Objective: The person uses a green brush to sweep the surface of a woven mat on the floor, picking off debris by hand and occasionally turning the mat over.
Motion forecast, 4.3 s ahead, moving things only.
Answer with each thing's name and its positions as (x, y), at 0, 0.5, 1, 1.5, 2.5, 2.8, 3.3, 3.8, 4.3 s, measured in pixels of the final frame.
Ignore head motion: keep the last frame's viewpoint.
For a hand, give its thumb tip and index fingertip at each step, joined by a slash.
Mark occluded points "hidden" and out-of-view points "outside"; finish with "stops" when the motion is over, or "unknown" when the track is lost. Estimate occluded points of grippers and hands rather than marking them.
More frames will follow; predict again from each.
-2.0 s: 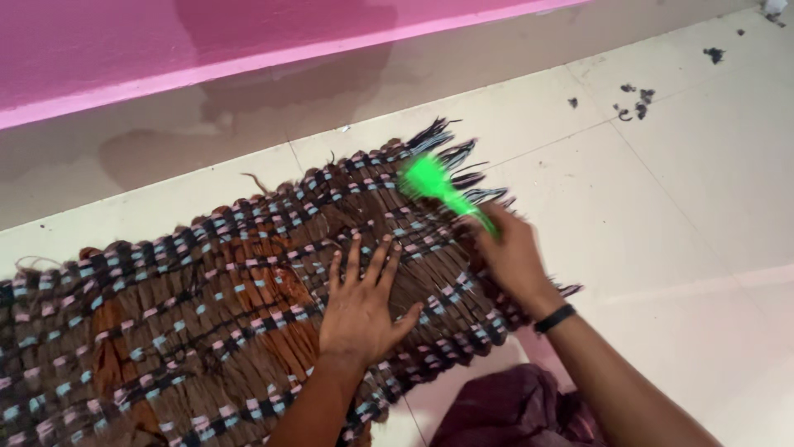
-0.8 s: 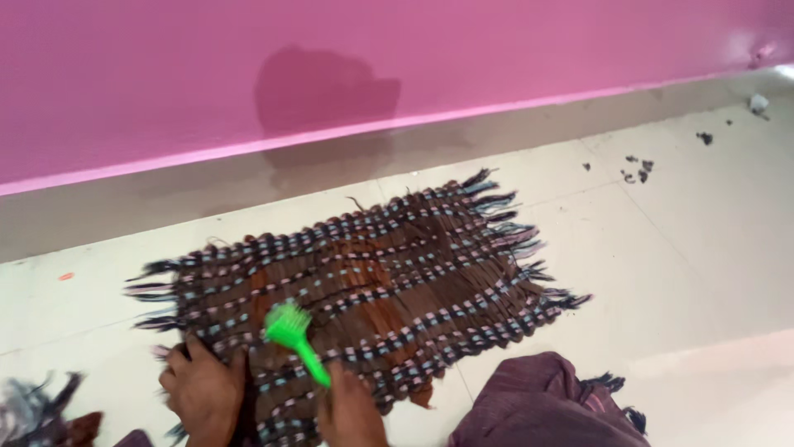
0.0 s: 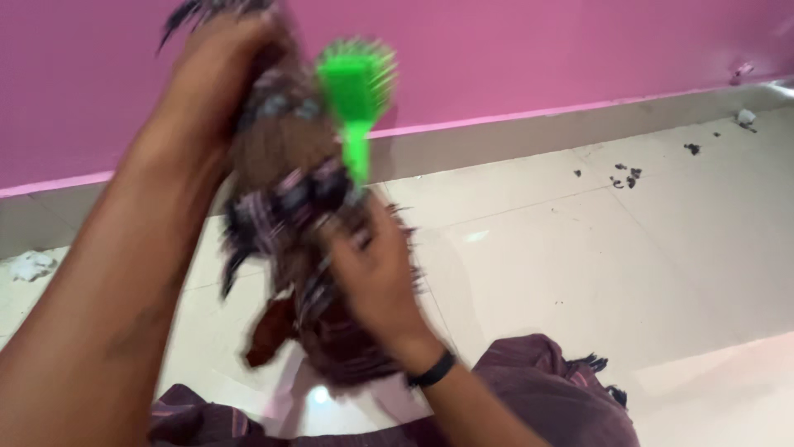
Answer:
green plastic brush: (356, 122) (604, 298) (453, 267) (266, 246) (255, 373) (239, 283) (271, 374) (246, 273) (219, 266)
brown woven fringed mat: (304, 211) (388, 272) (346, 271) (325, 283) stops
left hand: (277, 37)/(279, 46) (410, 301)/(403, 278) (280, 363)/(291, 316) (180, 302)/(159, 299) (204, 291)/(202, 258) (227, 291)/(225, 265) (228, 297)/(234, 282) (219, 297)/(224, 272) (222, 296)/(208, 260)
right hand: (326, 223)/(330, 203) (590, 294)/(577, 303) (453, 277)/(445, 276) (275, 264)/(278, 270) (269, 361)/(272, 344) (250, 299)/(254, 282) (292, 411)/(295, 380) (256, 293)/(263, 281) (228, 274)/(234, 262)

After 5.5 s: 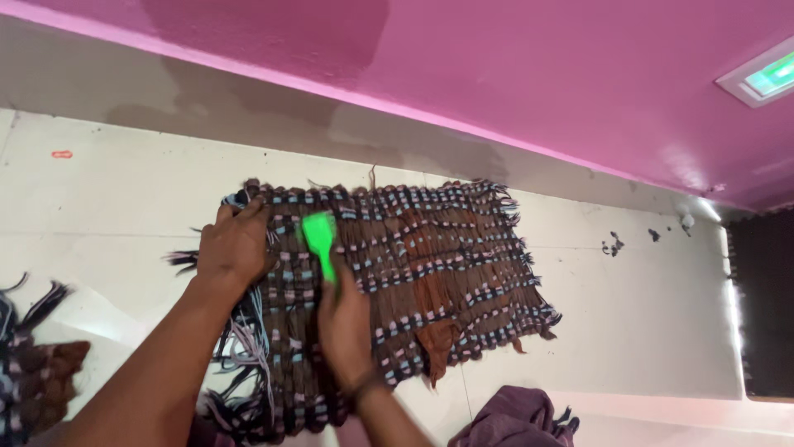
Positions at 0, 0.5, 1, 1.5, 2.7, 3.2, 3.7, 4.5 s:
green plastic brush: (324, 251) (335, 230) (323, 222) (334, 210) (295, 302) (328, 239) (345, 333) outside
left hand: (269, 260)/(266, 210) (268, 257)/(274, 217) (274, 262)/(279, 215) (269, 262)/(280, 212) (248, 248)/(271, 219) (265, 265)/(278, 244) (265, 293)/(283, 249) (261, 292)/(278, 246)
right hand: (331, 284)/(333, 259) (343, 257)/(347, 236) (331, 247)/(336, 229) (339, 245)/(344, 224) (311, 341)/(309, 315) (339, 269)/(342, 245) (357, 374)/(363, 345) outside

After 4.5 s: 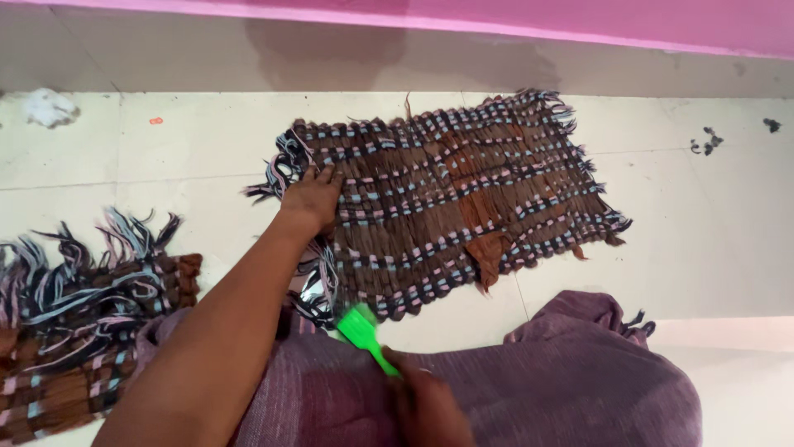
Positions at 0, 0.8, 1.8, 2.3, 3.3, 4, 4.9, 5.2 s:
green plastic brush: (371, 344) (406, 230) (418, 258) (426, 266) (429, 297) (417, 243) (433, 299) (403, 232)
left hand: (330, 211)/(339, 171) (355, 239)/(370, 185) (367, 245)/(367, 187) (363, 235)/(370, 188) (360, 229)/(369, 185) (355, 218)/(367, 184) (353, 233)/(370, 190) (354, 226)/(371, 188)
right hand: (394, 371)/(386, 338) (423, 264)/(422, 243) (438, 293)/(440, 272) (445, 304)/(445, 280) (447, 329)/(447, 303) (432, 275)/(436, 249) (450, 330)/(448, 304) (416, 262)/(415, 240)

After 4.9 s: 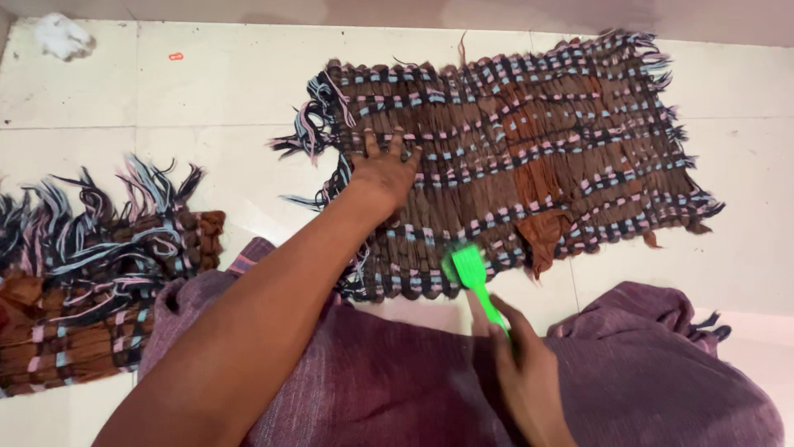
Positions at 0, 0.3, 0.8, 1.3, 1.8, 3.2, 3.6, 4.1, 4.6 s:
green plastic brush: (478, 286) (452, 205) (450, 213) (461, 235) (434, 261) (343, 104) (195, 90) (230, 87) (248, 67)
left hand: (393, 197)/(417, 149) (395, 189)/(419, 146) (403, 182)/(417, 147) (396, 173)/(404, 166) (385, 174)/(389, 168) (333, 122)/(340, 143) (172, 121)/(187, 142) (215, 117)/(224, 129) (237, 85)/(248, 103)
right hand: (494, 324)/(495, 294) (463, 241)/(465, 215) (465, 248)/(470, 226) (474, 279)/(476, 250) (454, 312)/(455, 280) (387, 167)/(408, 132) (351, 156)/(358, 125) (337, 145)/(348, 109) (337, 146)/(347, 109)

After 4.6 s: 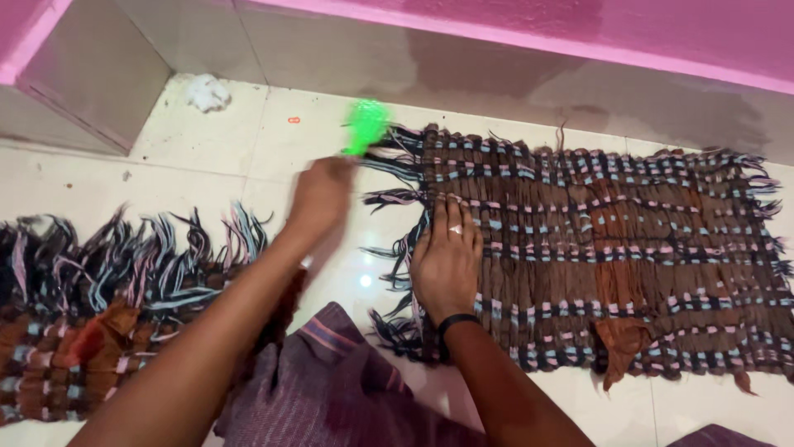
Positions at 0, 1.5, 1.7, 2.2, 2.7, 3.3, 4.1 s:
green plastic brush: (357, 145) (412, 188) (348, 177) (331, 178) (285, 185) (295, 205) (372, 245)
left hand: (346, 161)/(347, 175) (389, 208)/(385, 217) (349, 195)/(336, 215) (324, 202)/(309, 216) (280, 203)/(269, 225) (289, 217)/(279, 234) (357, 257)/(341, 261)
right hand: (428, 233)/(444, 198) (440, 230)/(459, 200) (445, 235)/(454, 207) (456, 253)/(454, 213) (464, 246)/(463, 218) (459, 244)/(460, 218) (457, 242)/(460, 213)

